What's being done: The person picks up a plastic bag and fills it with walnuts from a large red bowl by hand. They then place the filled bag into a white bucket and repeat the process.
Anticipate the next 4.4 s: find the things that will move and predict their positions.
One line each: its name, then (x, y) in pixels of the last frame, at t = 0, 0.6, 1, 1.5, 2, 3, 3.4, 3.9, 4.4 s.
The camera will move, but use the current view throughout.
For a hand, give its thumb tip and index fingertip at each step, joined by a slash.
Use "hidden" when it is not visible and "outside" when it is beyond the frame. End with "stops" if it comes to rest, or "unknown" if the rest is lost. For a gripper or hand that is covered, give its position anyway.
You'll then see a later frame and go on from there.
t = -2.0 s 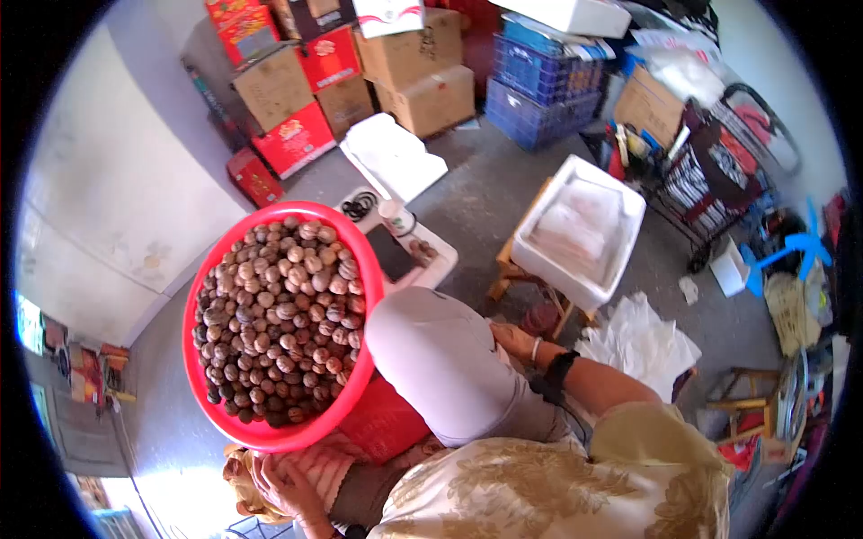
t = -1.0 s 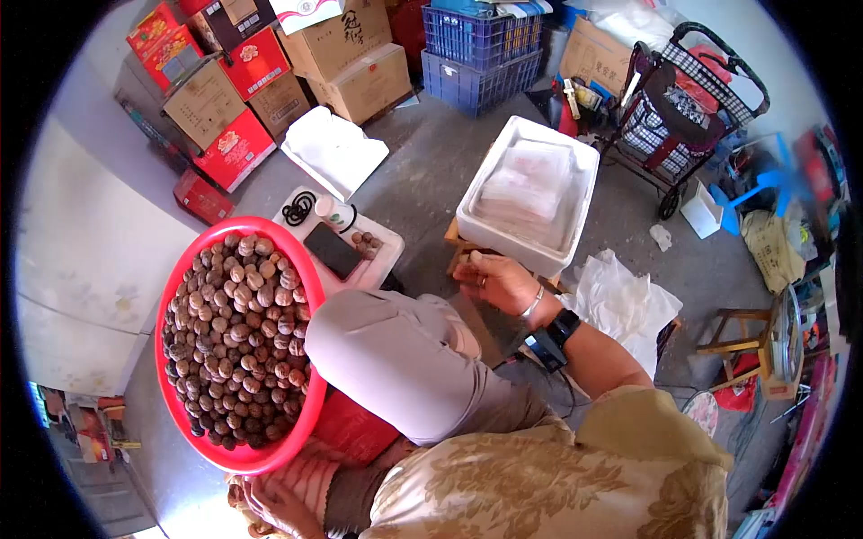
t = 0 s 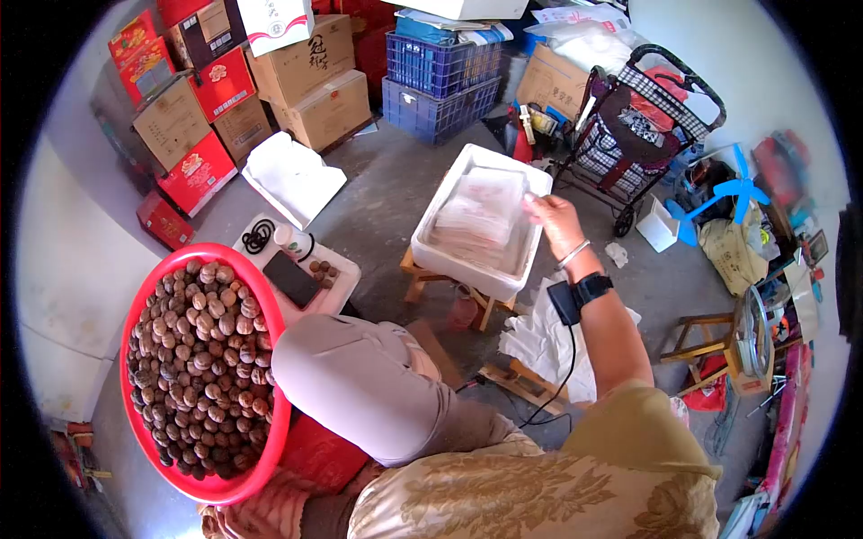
left hand: (239, 491)/(243, 507) (241, 508)/(229, 509) (235, 502)/(232, 506) (239, 504)/(233, 507) (238, 509)/(221, 505) stops
right hand: (527, 193)/(526, 203) (578, 200)/(590, 213) (583, 204)/(583, 207) (581, 198)/(572, 212) (570, 205)/(566, 205) (564, 230)/(572, 217) (542, 303)/(550, 295) (541, 293)/(549, 292) (451, 336)/(458, 341)

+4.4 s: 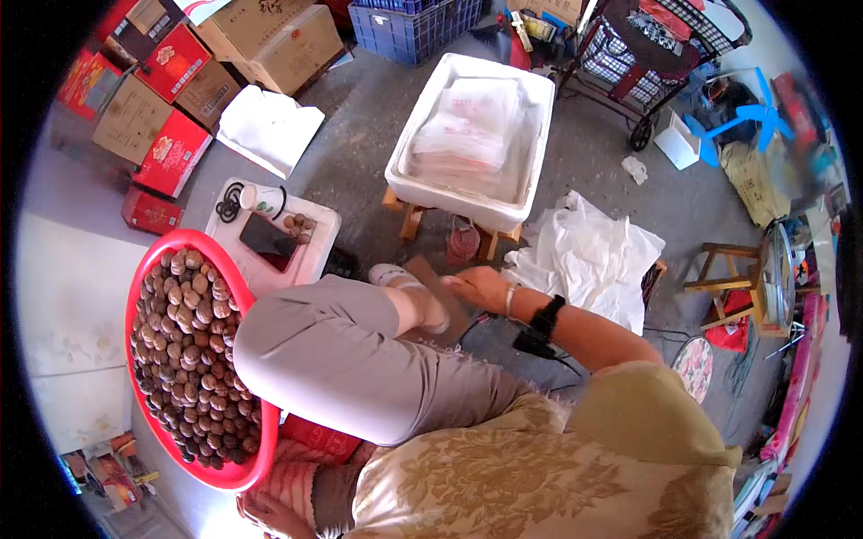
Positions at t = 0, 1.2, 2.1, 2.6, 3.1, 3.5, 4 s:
small clear plastic bag: hidden hidden hidden hidden hidden (461, 116) (251, 215)
right hand: (446, 282)/(456, 285) (345, 276)/(351, 283) (423, 120)/(423, 122) (459, 134)/(468, 133) (464, 139)/(471, 137) (459, 103)/(468, 102) (244, 206)/(250, 208)

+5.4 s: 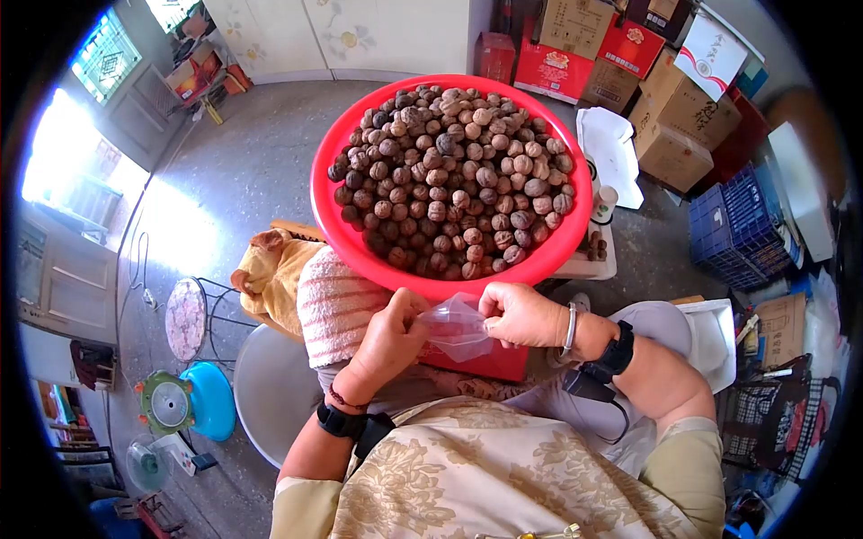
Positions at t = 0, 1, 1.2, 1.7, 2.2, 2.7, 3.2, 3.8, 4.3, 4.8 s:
small clear plastic bag: (456, 327) (434, 343) (430, 340) (426, 344) (438, 336) (457, 341) (478, 343) (469, 341) (463, 338) (462, 339)
left hand: (425, 314)/(424, 309) (415, 319)/(426, 305) (412, 319)/(421, 306) (407, 316)/(417, 306) (415, 321)/(426, 305) (438, 317)/(451, 305) (387, 215)/(390, 195) (438, 281)/(439, 257) (417, 283)/(413, 265) (385, 240)/(367, 228)
right hand: (481, 318)/(480, 316) (464, 252)/(479, 246) (469, 251)/(475, 243) (445, 336)/(434, 323) (459, 339)/(455, 323) (481, 330)/(489, 326) (488, 318)/(500, 329) (485, 321)/(483, 328) stops

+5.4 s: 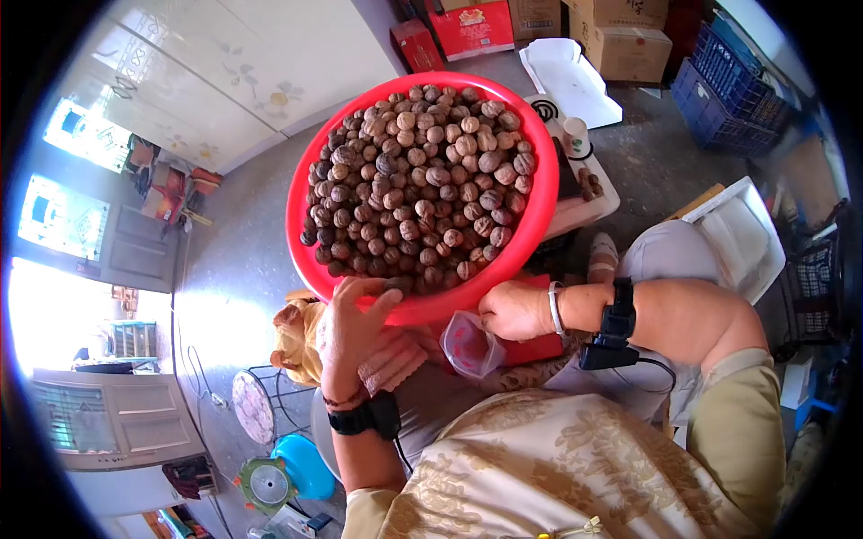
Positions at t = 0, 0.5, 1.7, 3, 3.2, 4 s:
left hand: (395, 293)/(382, 282) (418, 320)/(410, 304) (395, 279)/(378, 280) (360, 269)/(354, 256) (361, 267)/(358, 250) (415, 308)/(411, 301)

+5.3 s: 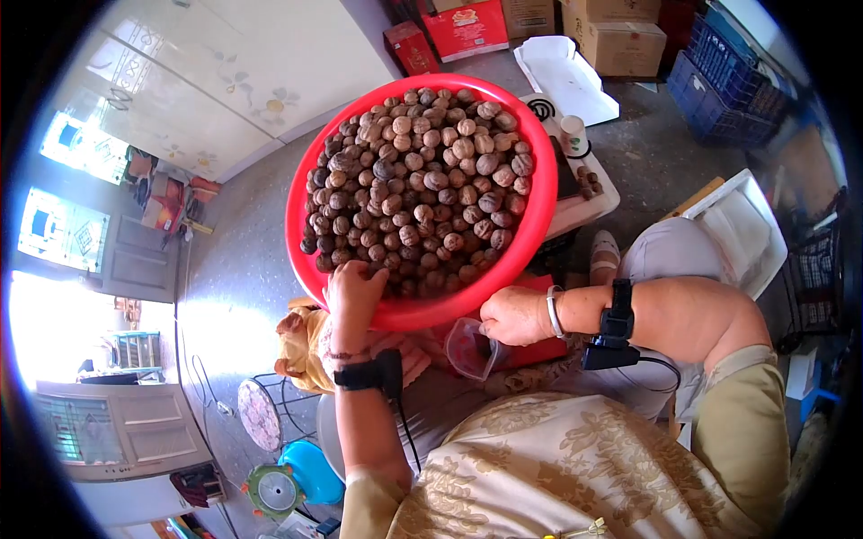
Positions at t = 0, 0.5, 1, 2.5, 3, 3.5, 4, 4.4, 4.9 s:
brown walnut: hidden hidden hidden (461, 339) (486, 351) (477, 342) stops
left hand: (382, 272)/(366, 266) (416, 309)/(402, 299) (385, 301)/(378, 293) (444, 341)/(437, 323) (453, 347)/(446, 347) (458, 331)/(453, 327) (391, 281)/(386, 271) (374, 256)/(376, 240) (411, 292)/(400, 275)
right hand: (484, 326)/(495, 328) (480, 330)/(488, 329) (486, 326)/(497, 328) (480, 329)/(494, 328) (496, 328)/(514, 331) (494, 330)/(510, 325) (495, 325)/(500, 321) (495, 327)/(506, 325) (486, 321)/(482, 316)

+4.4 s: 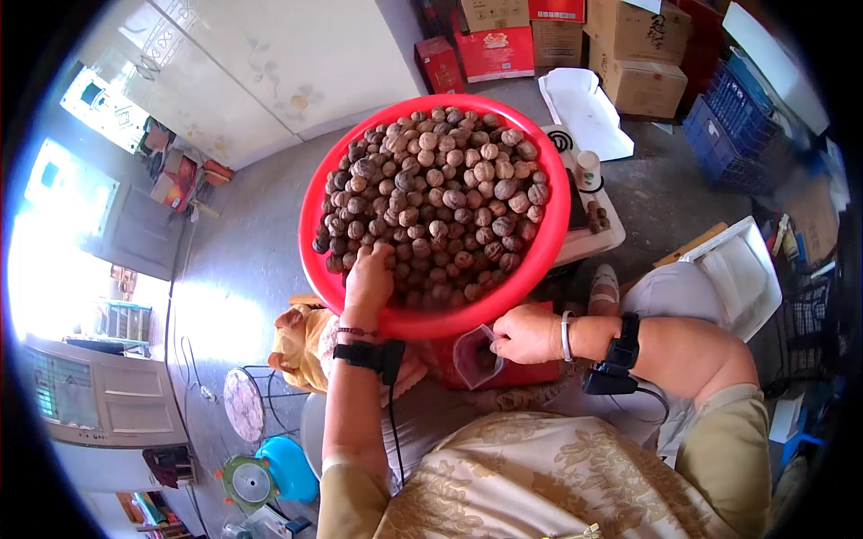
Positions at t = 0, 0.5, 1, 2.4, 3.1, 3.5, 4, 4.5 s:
left hand: (386, 263)/(389, 249) (421, 303)/(411, 285) (445, 343)/(442, 322) (427, 310)/(422, 293) (391, 263)/(372, 231) (362, 201)/(336, 186) (369, 210)/(350, 200) (398, 246)/(381, 234)
right hand: (496, 346)/(506, 344) (487, 339)/(483, 334) (485, 337)/(483, 331) (485, 338)/(477, 332) (496, 340)/(490, 335) (494, 340)/(483, 335) (492, 341)/(491, 340) (493, 344)/(498, 343)

